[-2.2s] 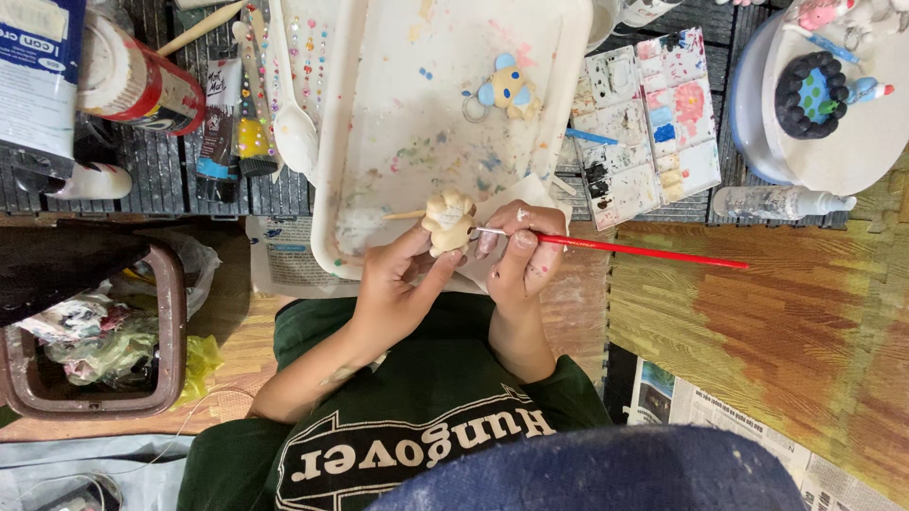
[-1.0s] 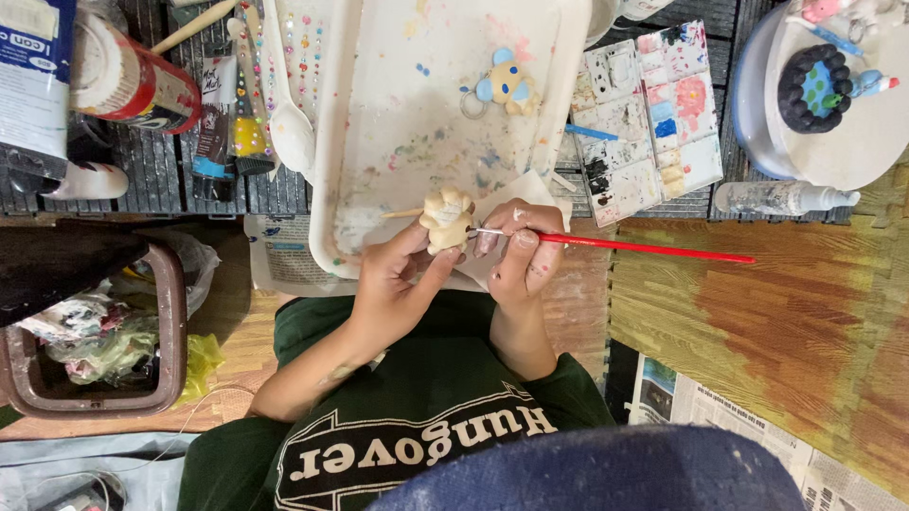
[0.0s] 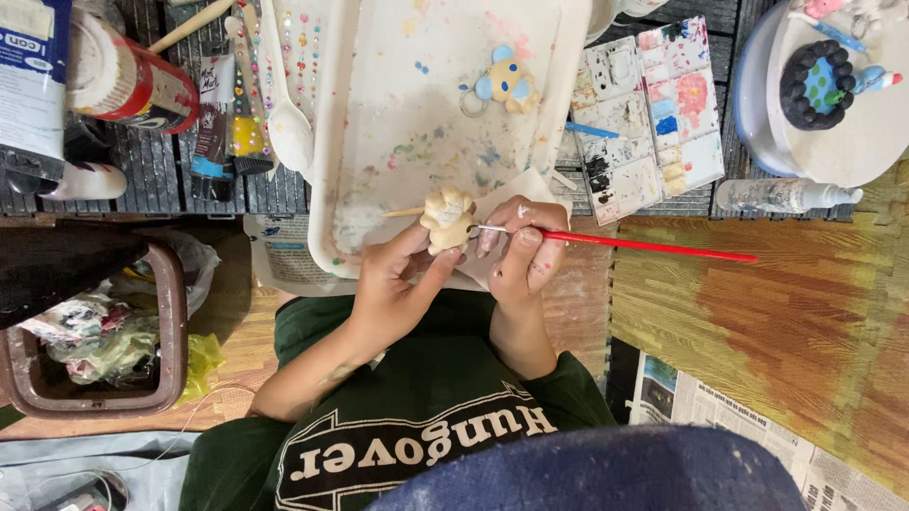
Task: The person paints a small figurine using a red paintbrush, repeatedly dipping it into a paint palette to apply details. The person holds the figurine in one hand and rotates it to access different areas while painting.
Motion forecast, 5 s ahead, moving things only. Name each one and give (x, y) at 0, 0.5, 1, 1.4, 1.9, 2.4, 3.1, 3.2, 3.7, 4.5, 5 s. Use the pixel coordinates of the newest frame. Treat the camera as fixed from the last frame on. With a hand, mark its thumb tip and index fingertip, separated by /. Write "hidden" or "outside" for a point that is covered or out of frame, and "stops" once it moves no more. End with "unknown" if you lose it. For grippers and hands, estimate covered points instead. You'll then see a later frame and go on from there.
cream clay animal figurine: (447, 220) (448, 222) (446, 222) (448, 223) (449, 222) (448, 223) (450, 222) (450, 222) (434, 220) (413, 218) (421, 212)
red paintbrush: (618, 243) (624, 237) (618, 243) (618, 241) (618, 239) (617, 235) (619, 235) (619, 235) (594, 268) (504, 267) (502, 287)
left hand: (455, 254)/(462, 213) (450, 253)/(460, 217) (450, 254)/(460, 220) (451, 254)/(458, 220) (450, 254)/(459, 217) (452, 254)/(459, 220) (452, 255)/(459, 215) (453, 255)/(460, 216) (417, 242)/(425, 197) (367, 206)/(384, 148) (388, 242)/(395, 202)
right hand: (527, 236)/(516, 220) (548, 238)/(540, 218) (523, 242)/(517, 225) (522, 241)/(514, 222) (523, 237)/(513, 223) (527, 237)/(516, 219) (525, 238)/(515, 219) (526, 237)/(517, 220) (572, 224)/(565, 209) (441, 246)/(477, 212) (439, 251)/(483, 230)

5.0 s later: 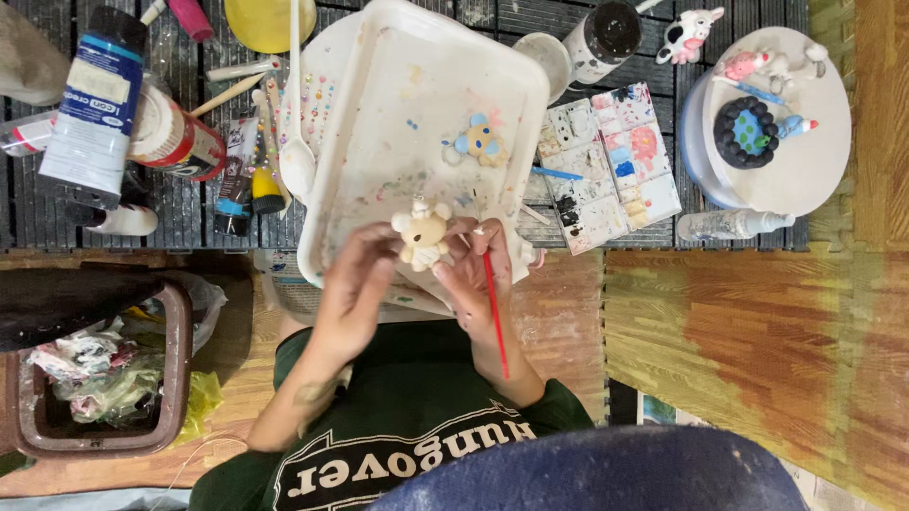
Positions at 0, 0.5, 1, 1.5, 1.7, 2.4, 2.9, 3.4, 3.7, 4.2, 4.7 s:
cream clay animal figurine: (422, 234) (421, 228) (430, 233) (429, 235) (429, 236) (437, 245) (447, 250) stops
red paintbrush: (493, 298) (508, 316) (663, 285) (665, 249) (656, 248) (550, 298) (572, 275) stops
left hand: (393, 260)/(400, 226) (410, 260)/(417, 220) (416, 263)/(427, 223) (413, 264)/(428, 224) (414, 266)/(428, 227) (436, 277)/(432, 230) (447, 282)/(441, 234) (448, 283)/(441, 239) stops
right hand: (437, 267)/(475, 249) (508, 257)/(505, 241) (648, 247)/(649, 249) (620, 234)/(623, 236) (617, 234)/(619, 236) (506, 267)/(508, 258) (490, 260)/(497, 250) stops

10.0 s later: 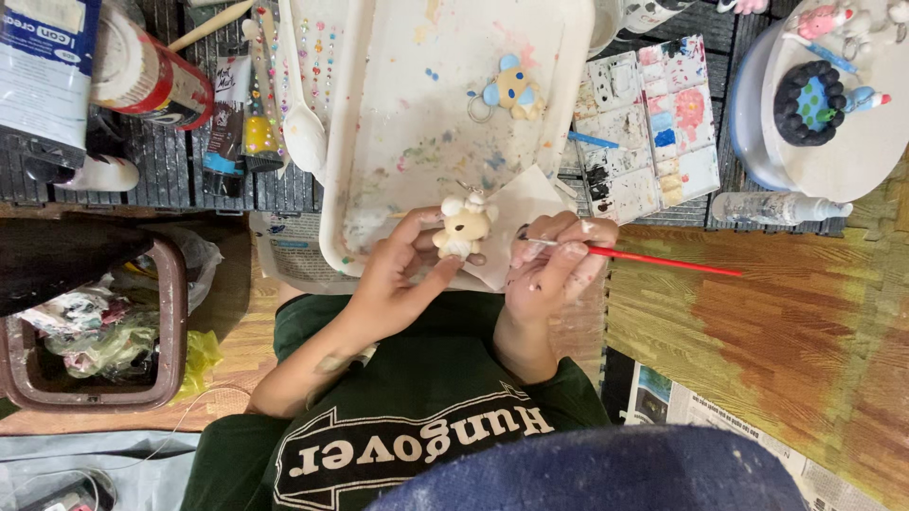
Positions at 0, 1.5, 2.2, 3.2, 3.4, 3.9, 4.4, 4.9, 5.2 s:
cream clay animal figurine: (463, 227) (451, 208) (465, 224) (447, 219) stops
red paintbrush: (631, 257) (707, 297) (685, 238) (587, 285) (585, 297) (582, 291) stops
left hand: (457, 260)/(456, 215) (452, 239)/(457, 197) (461, 254)/(465, 207) (445, 252)/(446, 201) stops
right hand: (576, 244)/(575, 230) (659, 239)/(666, 239) (633, 215)/(635, 217) (515, 246)/(526, 237) (515, 259)/(520, 242) (513, 253)/(513, 236) stops

